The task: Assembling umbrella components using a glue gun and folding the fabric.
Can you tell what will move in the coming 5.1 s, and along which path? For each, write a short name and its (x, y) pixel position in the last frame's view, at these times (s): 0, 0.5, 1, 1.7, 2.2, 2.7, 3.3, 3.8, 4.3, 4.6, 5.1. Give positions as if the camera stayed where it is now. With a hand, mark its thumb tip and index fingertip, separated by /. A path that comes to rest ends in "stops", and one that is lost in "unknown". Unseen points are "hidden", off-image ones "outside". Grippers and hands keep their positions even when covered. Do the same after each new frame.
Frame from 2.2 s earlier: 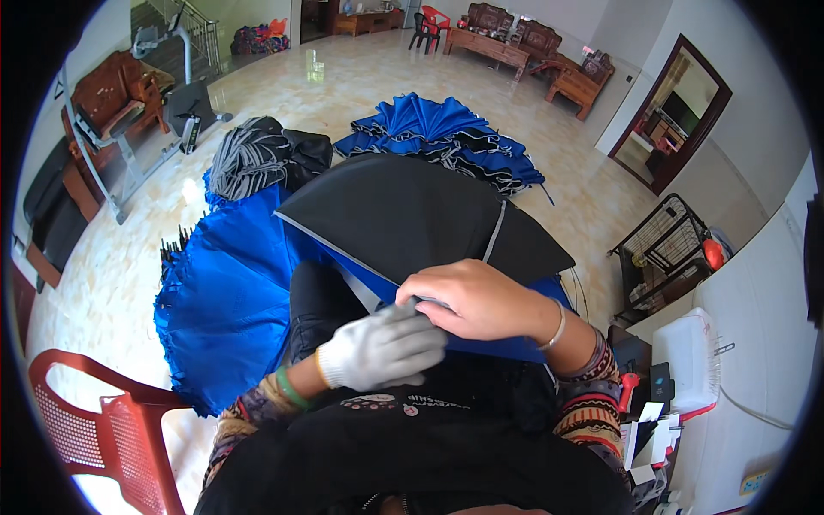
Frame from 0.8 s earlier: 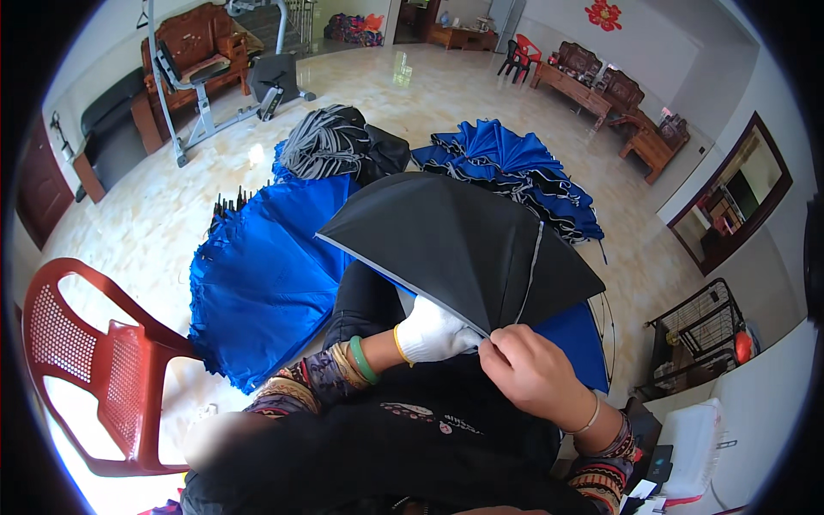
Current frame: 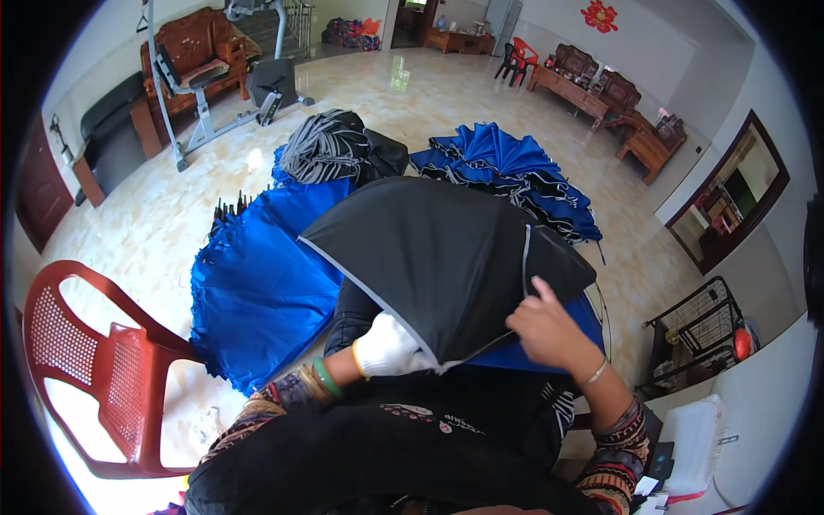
black and blue umbrella: (444, 264) (450, 290) (501, 270) (475, 273) (479, 272) (468, 276) (466, 310) (524, 283) (490, 281) (511, 284) (510, 287)
left hand: (435, 358)/(445, 324) (318, 307)/(320, 288) (456, 397)/(480, 371) (465, 343)/(474, 318) (463, 337)/(469, 316) (433, 329)/(445, 312) (289, 318)/(288, 297) (440, 400)/(473, 385) (428, 359)/(442, 356) (409, 331)/(421, 313) (403, 297)/(408, 278)
right hand: (522, 334)/(519, 334) (598, 369)/(596, 357) (469, 321)/(465, 305) (487, 356)/(483, 347) (487, 356)/(487, 342) (484, 357)/(472, 347) (556, 412)/(565, 405) (485, 316)/(468, 301) (463, 366)/(455, 364) (449, 355)/(453, 346) (440, 356)/(453, 347)

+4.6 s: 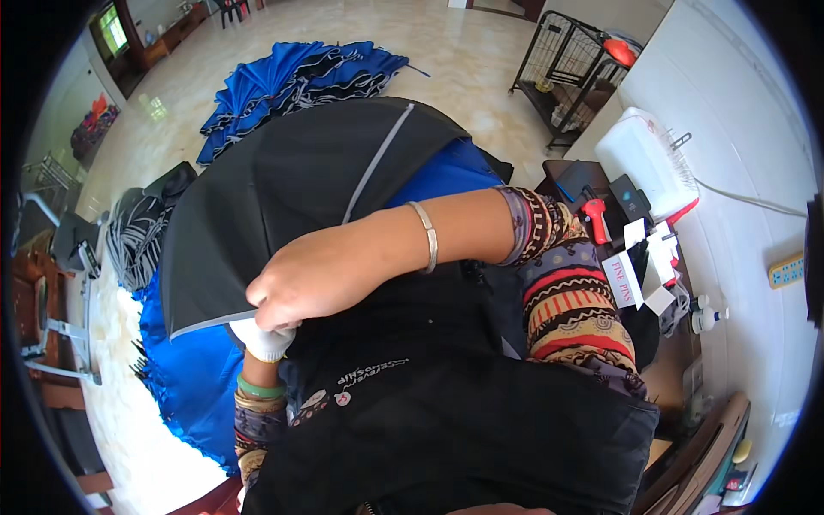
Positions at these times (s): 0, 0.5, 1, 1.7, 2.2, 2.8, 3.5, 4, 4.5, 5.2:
black and blue umbrella: (309, 193) (308, 197) (304, 206) (321, 207) (276, 220) (272, 213) (267, 166) (257, 104) (256, 120) (212, 10)
left hand: (291, 309)/(282, 287) (254, 295)/(244, 276) (247, 360)/(228, 341) (329, 365)/(328, 344) (356, 303)/(366, 281) (353, 270)/(350, 246) (331, 204)/(336, 191) outside (289, 173)/(283, 187) (268, 96)/(272, 95)
right hand: (296, 328)/(293, 315) (289, 337)/(288, 321) (378, 238)/(375, 221) (346, 290)/(336, 285) (380, 303)/(367, 303) (386, 290)/(367, 285) (368, 201)/(348, 180) (348, 250)/(361, 234) (334, 239)/(333, 239) (317, 219)/(315, 221)

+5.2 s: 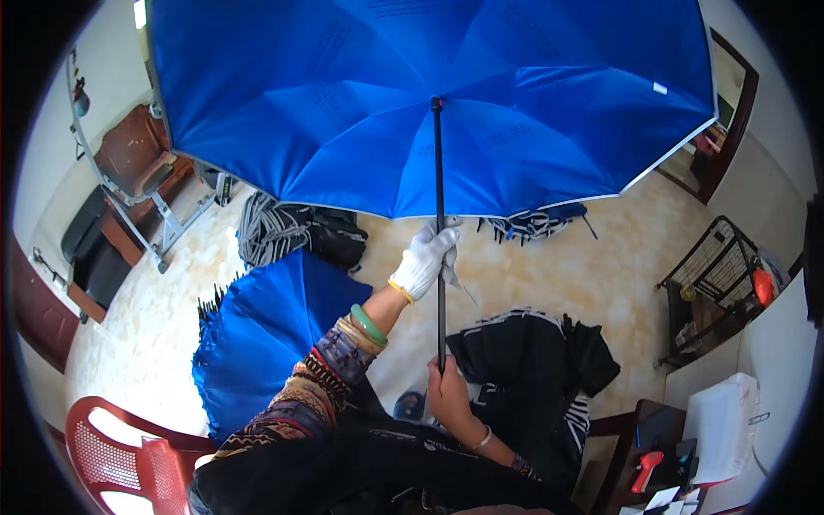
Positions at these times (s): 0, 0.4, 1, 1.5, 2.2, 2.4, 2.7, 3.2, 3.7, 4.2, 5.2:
black and blue umbrella: (436, 100) (426, 109) (448, 187) (448, 217) (427, 198) (397, 189) (381, 173) (416, 185) (386, 160) (396, 156) (426, 147)
left hand: (454, 233)/(457, 227) (450, 229)/(464, 222) (351, 368)/(331, 346) (348, 371)/(325, 349) (440, 270)/(447, 268) (411, 195)/(425, 204) (391, 178)/(399, 188) (472, 329)/(488, 334) (452, 273)/(456, 295) (440, 175)/(442, 197) (435, 161)/(420, 143)
right hand: (434, 364)/(432, 362) (452, 354)/(441, 360) (453, 328)/(448, 338) (451, 332)/(445, 340) (469, 402)/(465, 411) (462, 416)/(458, 422) (469, 413)/(462, 422) (459, 344)/(454, 358) (453, 349)/(446, 361) (465, 379)/(460, 389) (471, 283)/(444, 271)

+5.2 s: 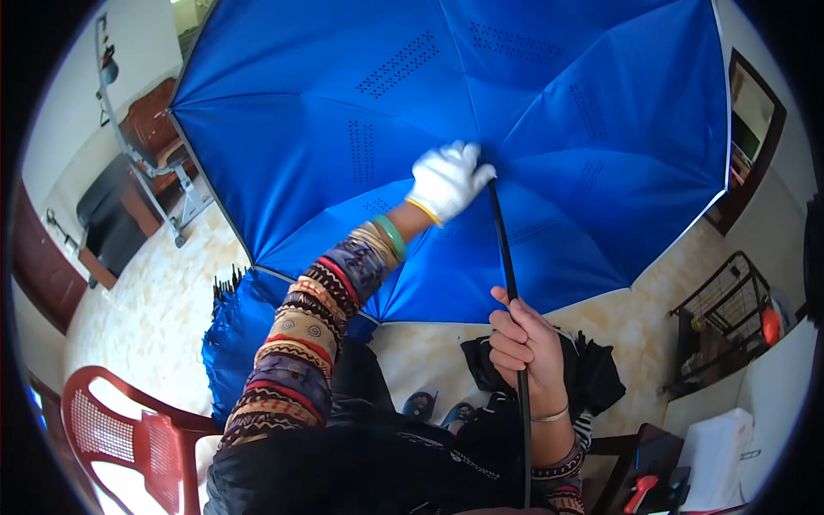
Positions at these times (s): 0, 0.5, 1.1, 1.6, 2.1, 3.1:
black and blue umbrella: (487, 161) (492, 193) (492, 199) (476, 195) (437, 164) (508, 182)
left hand: (489, 174)/(475, 153) (449, 51)/(458, 12) (447, 64)/(452, 24) (485, 200)/(493, 196) (447, 129)/(447, 142) (414, 339)/(396, 299)
right hand: (520, 302)/(497, 288) (523, 324)/(507, 320) (532, 319)/(518, 315) (522, 330)/(506, 327) (502, 433)/(495, 439) (493, 315)/(486, 322)

